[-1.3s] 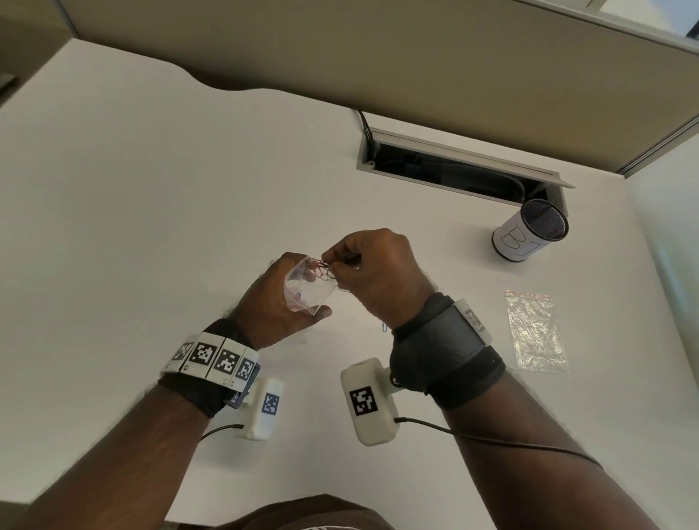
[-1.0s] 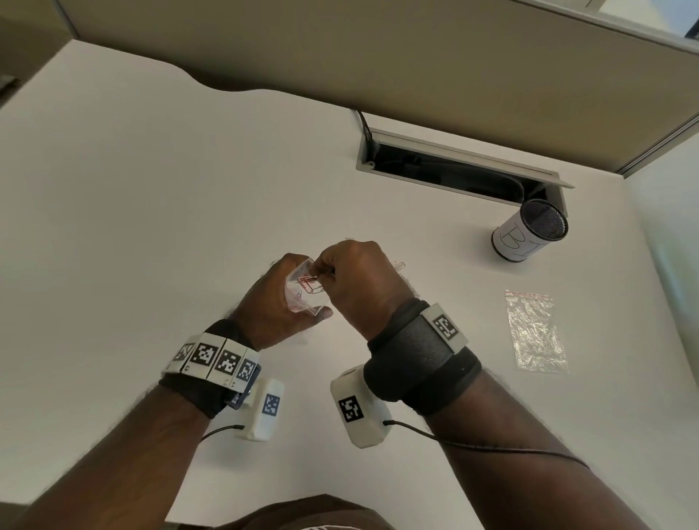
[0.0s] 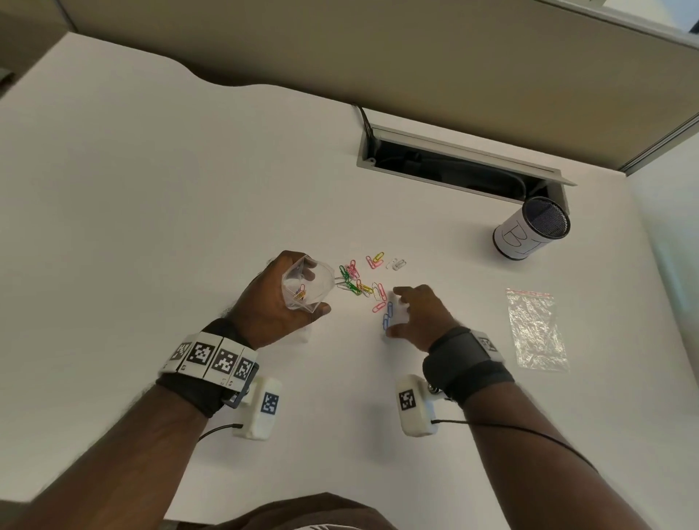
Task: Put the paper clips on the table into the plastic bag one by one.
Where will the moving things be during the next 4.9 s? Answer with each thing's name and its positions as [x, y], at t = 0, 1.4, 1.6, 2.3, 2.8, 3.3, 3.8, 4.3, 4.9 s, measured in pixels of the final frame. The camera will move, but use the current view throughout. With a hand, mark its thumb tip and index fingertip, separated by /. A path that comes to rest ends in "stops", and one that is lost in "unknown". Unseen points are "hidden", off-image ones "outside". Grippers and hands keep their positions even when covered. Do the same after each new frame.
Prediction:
bunch of colored paper clips: [360, 281] [360, 281] [360, 281] [360, 281] [360, 281] [303, 295] [356, 282] stops
right hand: [386, 332]/[395, 292] [371, 300]/[361, 274] [375, 295]/[367, 289] [386, 290]/[381, 293] [403, 269]/[394, 264] [321, 266]/[308, 263] [360, 243]/[347, 234] [389, 315]/[397, 277] [362, 298]/[386, 279]

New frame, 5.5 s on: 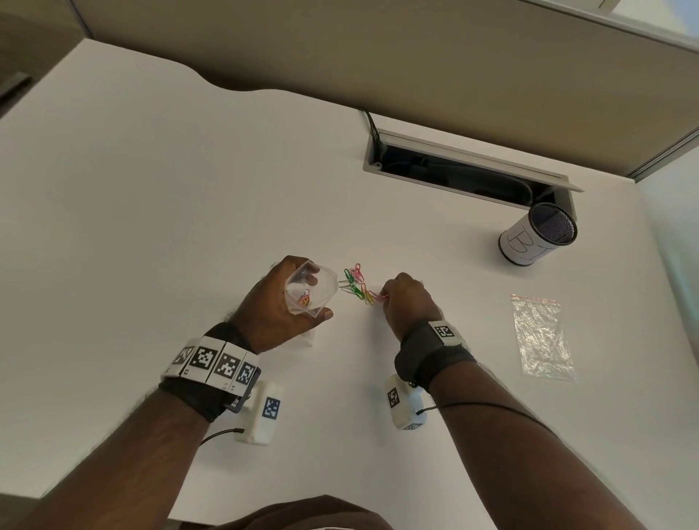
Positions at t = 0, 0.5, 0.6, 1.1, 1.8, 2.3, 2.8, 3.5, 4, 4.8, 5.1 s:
bunch of colored paper clips: [359, 284] [359, 284] [359, 284] [359, 284] [359, 284] [359, 284] [355, 281] [365, 291] [388, 286] [312, 267] [305, 295]
right hand: [389, 295]/[384, 294] [403, 270]/[400, 267] [390, 259]/[387, 255] [316, 283]/[305, 268] [397, 326]/[401, 283] [386, 298]/[383, 282] [359, 304]/[354, 254] [371, 292]/[364, 291] [399, 281]/[392, 276] [312, 270]/[304, 261] [309, 268]/[299, 262]

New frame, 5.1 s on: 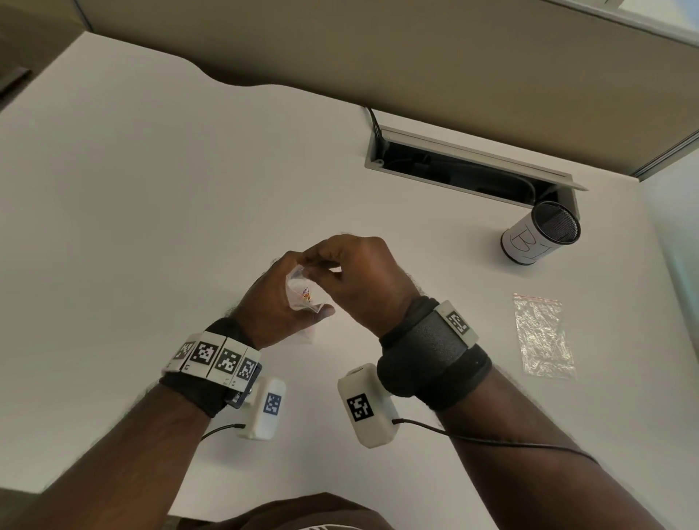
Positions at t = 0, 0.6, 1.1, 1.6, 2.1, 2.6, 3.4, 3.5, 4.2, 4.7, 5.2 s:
left hand: [332, 309]/[318, 264] [329, 309]/[316, 267] [329, 309]/[316, 267] [329, 308]/[316, 267] [329, 308]/[314, 268] [331, 308]/[315, 268] [322, 303]/[306, 264] stops
right hand: [310, 266]/[299, 259] [369, 322]/[391, 284] [379, 301]/[373, 288] [387, 298]/[380, 294] [387, 298]/[385, 299] [379, 247]/[375, 242] [355, 259]/[345, 254] [355, 301]/[344, 295] [395, 301]/[389, 291] [386, 304]/[382, 302] [371, 324]/[358, 266]

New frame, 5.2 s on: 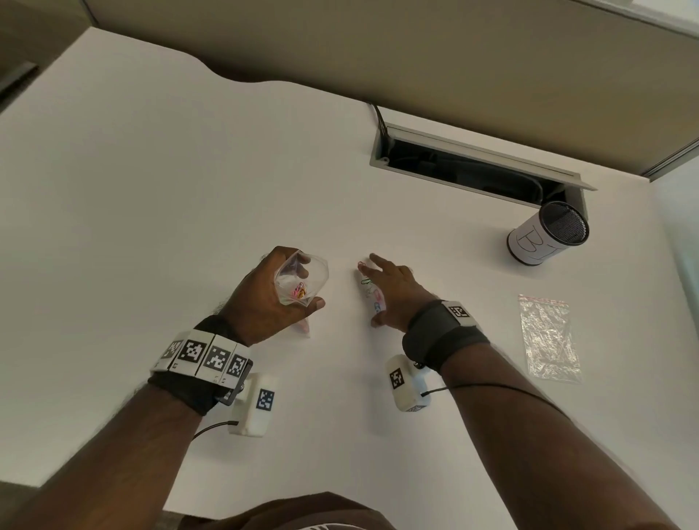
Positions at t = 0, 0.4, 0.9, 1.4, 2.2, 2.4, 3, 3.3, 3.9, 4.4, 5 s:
red paper clip: [362, 268] [361, 267] [366, 279] [366, 280] [366, 280] [366, 280] [366, 280] [366, 280] [368, 282] hidden hidden
right hand: [374, 323]/[362, 266] [376, 326]/[360, 272] [377, 302]/[368, 300] [383, 296]/[377, 297] [318, 269]/[307, 264] [316, 273]/[305, 267] [381, 321]/[386, 302] [384, 304]/[387, 298] [383, 300]/[372, 291] [384, 295]/[378, 295] [391, 301]/[381, 303]

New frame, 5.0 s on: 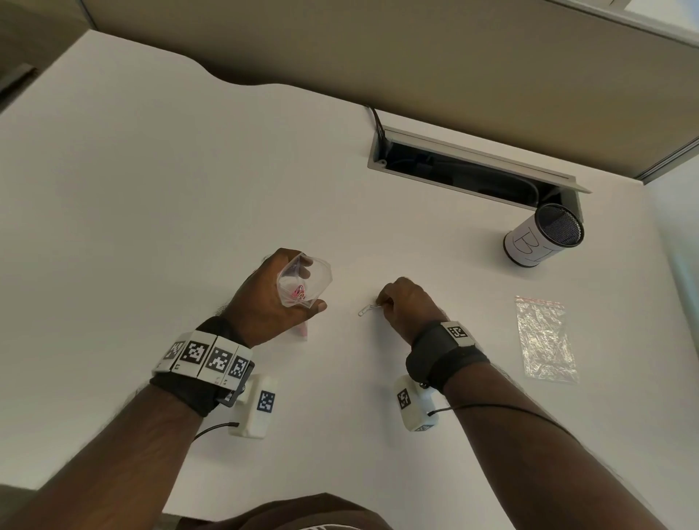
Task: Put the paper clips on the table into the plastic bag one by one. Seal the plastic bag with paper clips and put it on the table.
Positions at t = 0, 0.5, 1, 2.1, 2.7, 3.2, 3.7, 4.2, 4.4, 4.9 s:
clear zip plastic bag: [304, 284] [308, 285] [305, 285] [304, 284] [307, 286] [312, 294] [327, 282] [389, 296] [445, 311] [532, 277]
bunch of colored paper clips: [299, 292] [301, 294] [299, 294] [300, 293] [301, 295] [308, 296] [319, 287] [390, 336] [449, 340] [516, 313]
left hand: [323, 306]/[309, 266] [328, 308]/[311, 266] [326, 308]/[310, 266] [324, 306]/[310, 264] [326, 310]/[312, 267] [339, 315]/[321, 270] [347, 309]/[333, 259] [399, 318]/[377, 253] [428, 294]/[423, 261] [503, 235]/[510, 236]
right hand: [389, 302]/[379, 304] [337, 251]/[329, 245] [376, 257]/[367, 251] [379, 304]/[376, 301] [376, 314]/[370, 311] [324, 272]/[316, 266] [334, 298]/[333, 282] [420, 295]/[419, 294] [482, 278]/[479, 271] [600, 242]/[599, 208]

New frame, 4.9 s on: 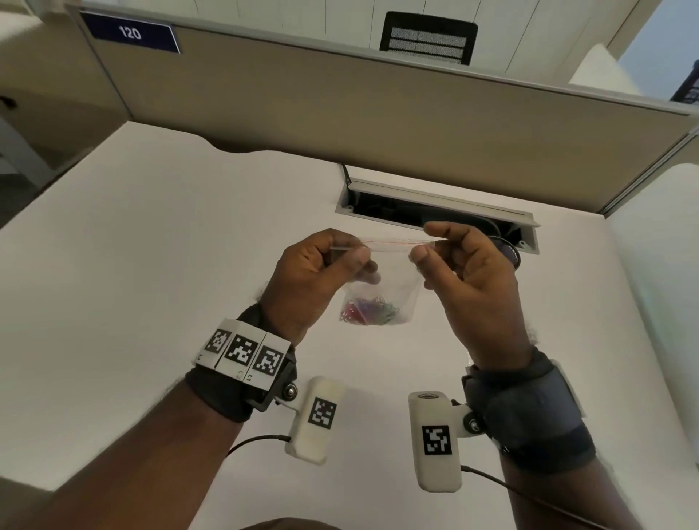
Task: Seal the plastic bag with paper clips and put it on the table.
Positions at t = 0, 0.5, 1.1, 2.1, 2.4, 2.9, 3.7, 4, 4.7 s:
clear zip plastic bag: [382, 282] [373, 261] [370, 255] [385, 254] [370, 257] [379, 258] [376, 269] [373, 310] [352, 345]
bunch of colored paper clips: [371, 311] [360, 292] [361, 288] [376, 292] [346, 292] [368, 291] [381, 301] [357, 349] [345, 368]
left hand: [361, 251]/[365, 251] [352, 226]/[353, 227] [344, 221]/[353, 230] [357, 222]/[363, 227] [357, 221]/[364, 229] [346, 224]/[353, 230] [365, 285]/[369, 258] [352, 329]/[353, 326] [337, 362]/[335, 332]
right hand: [419, 252]/[427, 228] [401, 230]/[393, 232] [398, 217]/[388, 224] [429, 216]/[417, 220] [403, 229]/[397, 226] [408, 225]/[398, 232] [389, 236]/[384, 241] [402, 266]/[394, 268] [365, 358]/[370, 345]

